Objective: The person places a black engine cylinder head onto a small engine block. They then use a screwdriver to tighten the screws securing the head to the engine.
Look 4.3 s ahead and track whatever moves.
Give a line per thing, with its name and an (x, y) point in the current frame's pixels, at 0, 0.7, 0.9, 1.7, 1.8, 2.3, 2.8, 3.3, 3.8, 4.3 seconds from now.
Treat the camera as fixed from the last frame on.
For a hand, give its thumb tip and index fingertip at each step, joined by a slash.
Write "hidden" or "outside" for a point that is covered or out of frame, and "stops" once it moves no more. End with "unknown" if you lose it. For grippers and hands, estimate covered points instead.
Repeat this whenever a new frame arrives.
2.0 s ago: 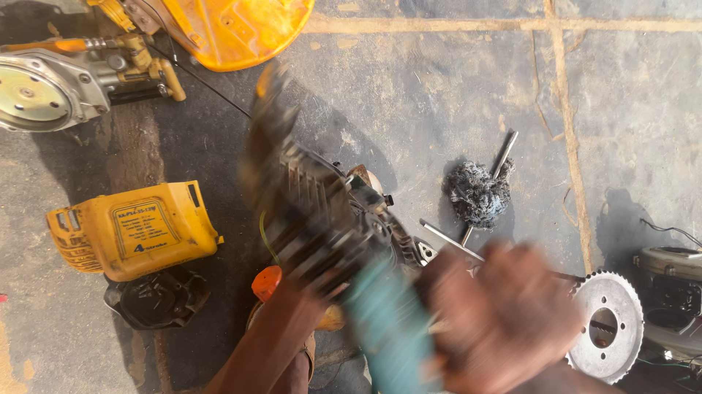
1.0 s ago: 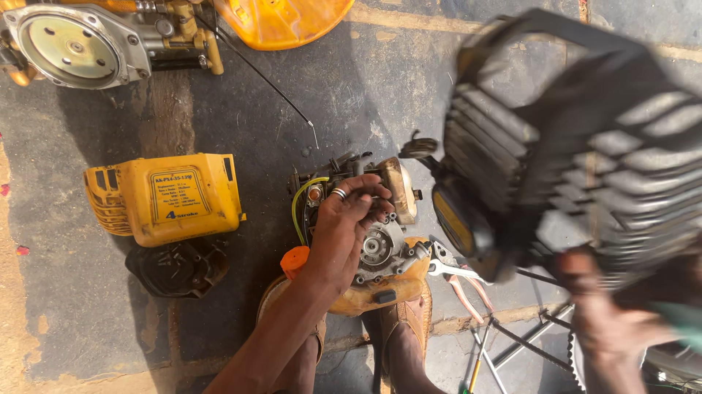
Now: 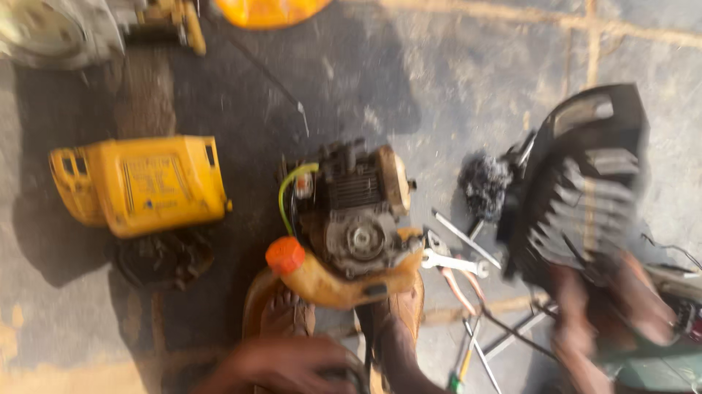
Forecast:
black vented engine cover with recoil starter: (576, 197) (532, 222) (533, 231) (514, 241) (521, 244) (505, 240) (492, 230) (470, 181) (466, 193) (466, 193)
teal T-handle screwdriver: (653, 370) (622, 303) (621, 315) (596, 324) (599, 327) (584, 318) (567, 294) (459, 250) (523, 226) (509, 241)
yellow plastic engine shroud: (145, 185) (145, 185) (145, 185) (145, 185) (145, 185) (145, 185) (141, 152) (147, 104) stops
left hand: (349, 389)/(354, 382) (309, 207)/(313, 195) (352, 170)/(356, 176) (344, 149)/(345, 150) (284, 156)/(288, 165) (215, 237)/(202, 236) (218, 234)/(211, 232) (236, 263)/(256, 271) (260, 283)/(275, 300) (326, 272)/(366, 287)
right hand: (546, 250)/(561, 264) (540, 259)/(549, 284) (540, 267)/(548, 288) (524, 285)/(535, 301) (526, 285)/(535, 302) (513, 280)/(523, 295) (497, 261)/(505, 275) (451, 238)/(461, 230) (501, 237)/(496, 238) (490, 243)/(454, 240)

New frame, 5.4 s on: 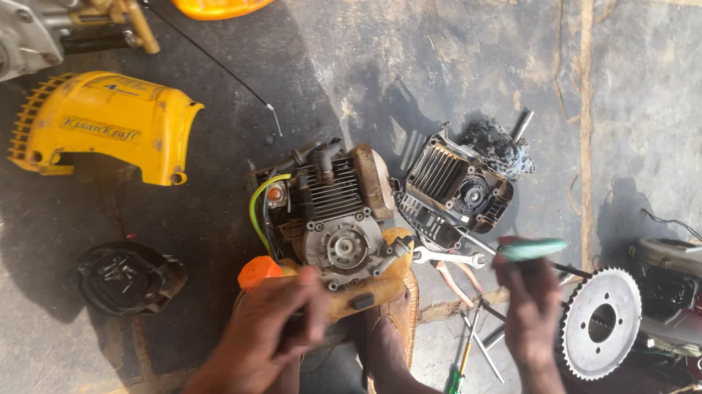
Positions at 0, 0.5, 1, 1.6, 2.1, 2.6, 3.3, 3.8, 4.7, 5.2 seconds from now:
black vented engine cover with recoil starter: (456, 192) (456, 192) (456, 192) (456, 192) (456, 192) (456, 192) (484, 184) (376, 190) (355, 193) (349, 194)
teal T-handle screwdriver: (532, 250) (433, 290) (435, 286) (437, 278) stops
left hand: (296, 275)/(307, 331) (231, 286)/(226, 322) (275, 286)/(233, 310) (272, 277)/(248, 290) (275, 285)/(238, 284) (184, 271)/(203, 274) (352, 273)/(347, 232) (375, 266)/(342, 242) (353, 253)/(299, 272) (364, 293)/(297, 252)
right hand: (503, 264)/(500, 255) (437, 304)/(441, 293) (382, 306)/(396, 223) (380, 301)/(388, 228) (446, 236)/(464, 204) (432, 242)/(426, 222) (621, 246)/(598, 241) (462, 157)/(446, 146) (418, 164)/(409, 156) (411, 159)/(401, 153)

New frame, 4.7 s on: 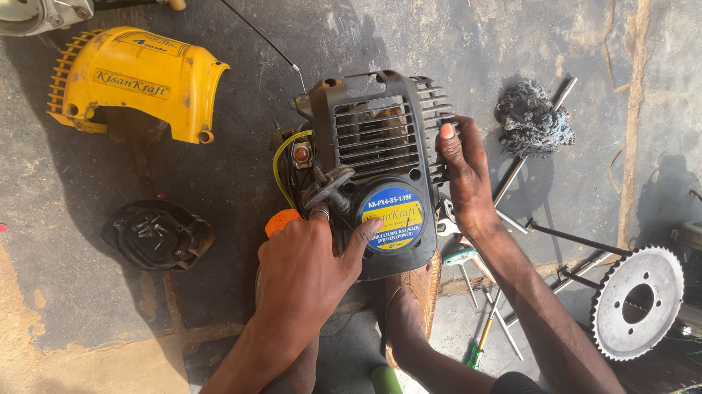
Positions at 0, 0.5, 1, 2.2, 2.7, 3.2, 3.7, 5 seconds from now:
small engine block with yellow fuel tank: (346, 199) (346, 200) (356, 200) (358, 206) (359, 205) (349, 205) (341, 200) (339, 196)
left hand: (377, 227)/(322, 246) (388, 268)/(320, 226) (384, 275)/(320, 221) (383, 273)/(331, 238) (378, 274)/(332, 242) (380, 275)/(322, 227) (371, 279)/(315, 229) (372, 277)/(319, 234)
right hand: (449, 135)/(438, 129) (441, 129)/(430, 125) (442, 138)/(447, 108) (365, 213)/(361, 188) (349, 237)/(355, 178) (402, 207)/(391, 164) (457, 175)/(444, 144) (411, 149)/(435, 105)

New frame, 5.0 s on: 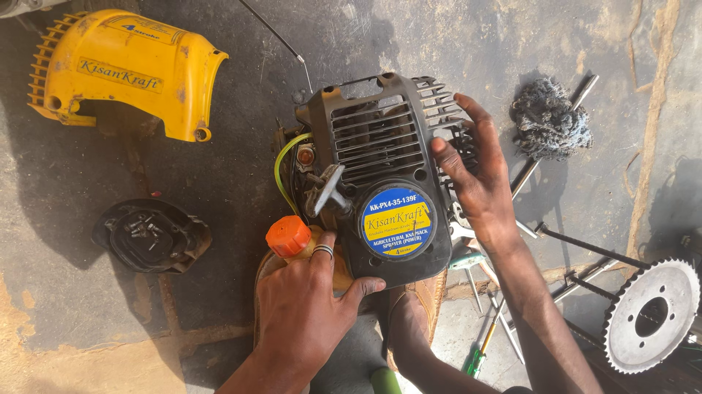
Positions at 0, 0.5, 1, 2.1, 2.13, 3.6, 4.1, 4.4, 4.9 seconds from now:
left hand: (382, 285)/(325, 235) (363, 269)/(329, 235) (354, 268)/(322, 235) (362, 281)/(323, 238) (364, 286)/(323, 241) (351, 305)/(358, 269) (351, 309)/(353, 270) (353, 308)/(356, 275) (358, 307)/(362, 273)
right hand: (432, 150)/(458, 100) (459, 145)/(466, 105) (458, 146)/(468, 105) (451, 145)/(455, 108) (451, 145)/(456, 108) (445, 150)/(453, 108) (452, 161)/(459, 98) (290, 225)/(277, 158) (430, 174)/(407, 94)

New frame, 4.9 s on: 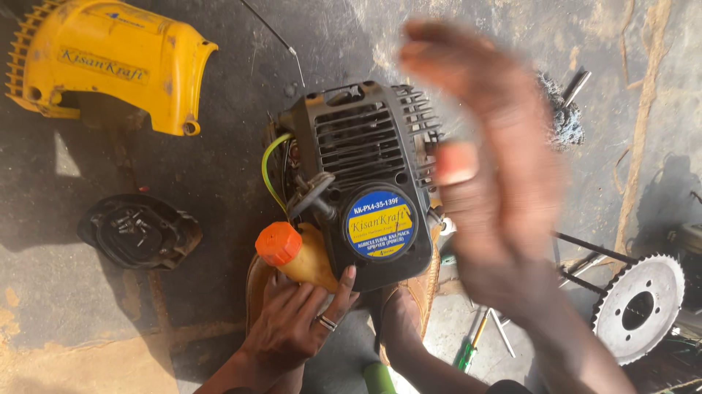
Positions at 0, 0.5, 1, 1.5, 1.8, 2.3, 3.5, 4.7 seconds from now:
small engine block with yellow fuel tank: (338, 206) (339, 202) (334, 205) (333, 204) (335, 206) (335, 205) (337, 203) (352, 219)
left hand: (348, 302)/(352, 269) (349, 299)/(350, 265) (357, 300)/(344, 256) (355, 293)/(345, 253) (358, 297)/(349, 255) (358, 300)/(349, 258) (355, 296)/(350, 256) (368, 299)/(387, 287)
right hand: (414, 171)/(394, 90) (362, 221)/(352, 141) (364, 275)/(367, 193) (366, 274)/(397, 176) (368, 273)/(392, 180) (363, 270)/(385, 188) (384, 268)/(393, 182) (382, 319)/(381, 307)

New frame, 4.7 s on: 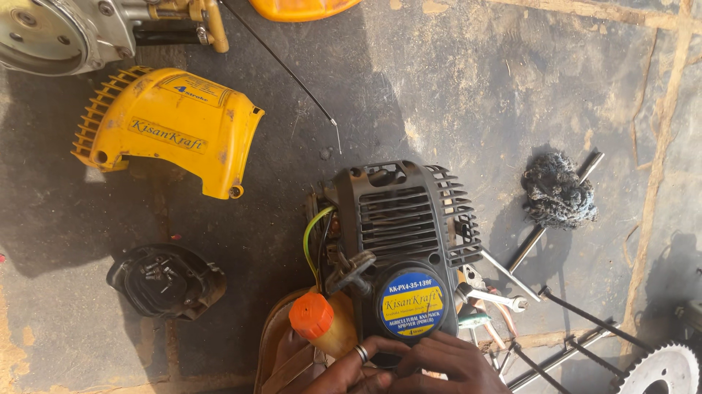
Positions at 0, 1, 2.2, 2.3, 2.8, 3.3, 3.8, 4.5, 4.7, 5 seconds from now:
left hand: (389, 368)/(405, 353) (347, 287)/(342, 236) (350, 279)/(341, 220) (346, 280)/(340, 221) (356, 284)/(346, 245) stops
right hand: outside/(405, 382) (428, 229)/(450, 172) (450, 212)/(453, 176) (450, 212)/(453, 176) (451, 208)/(455, 171) (451, 201)/(453, 168) (449, 201)/(449, 168) (453, 206)/(450, 172) stops

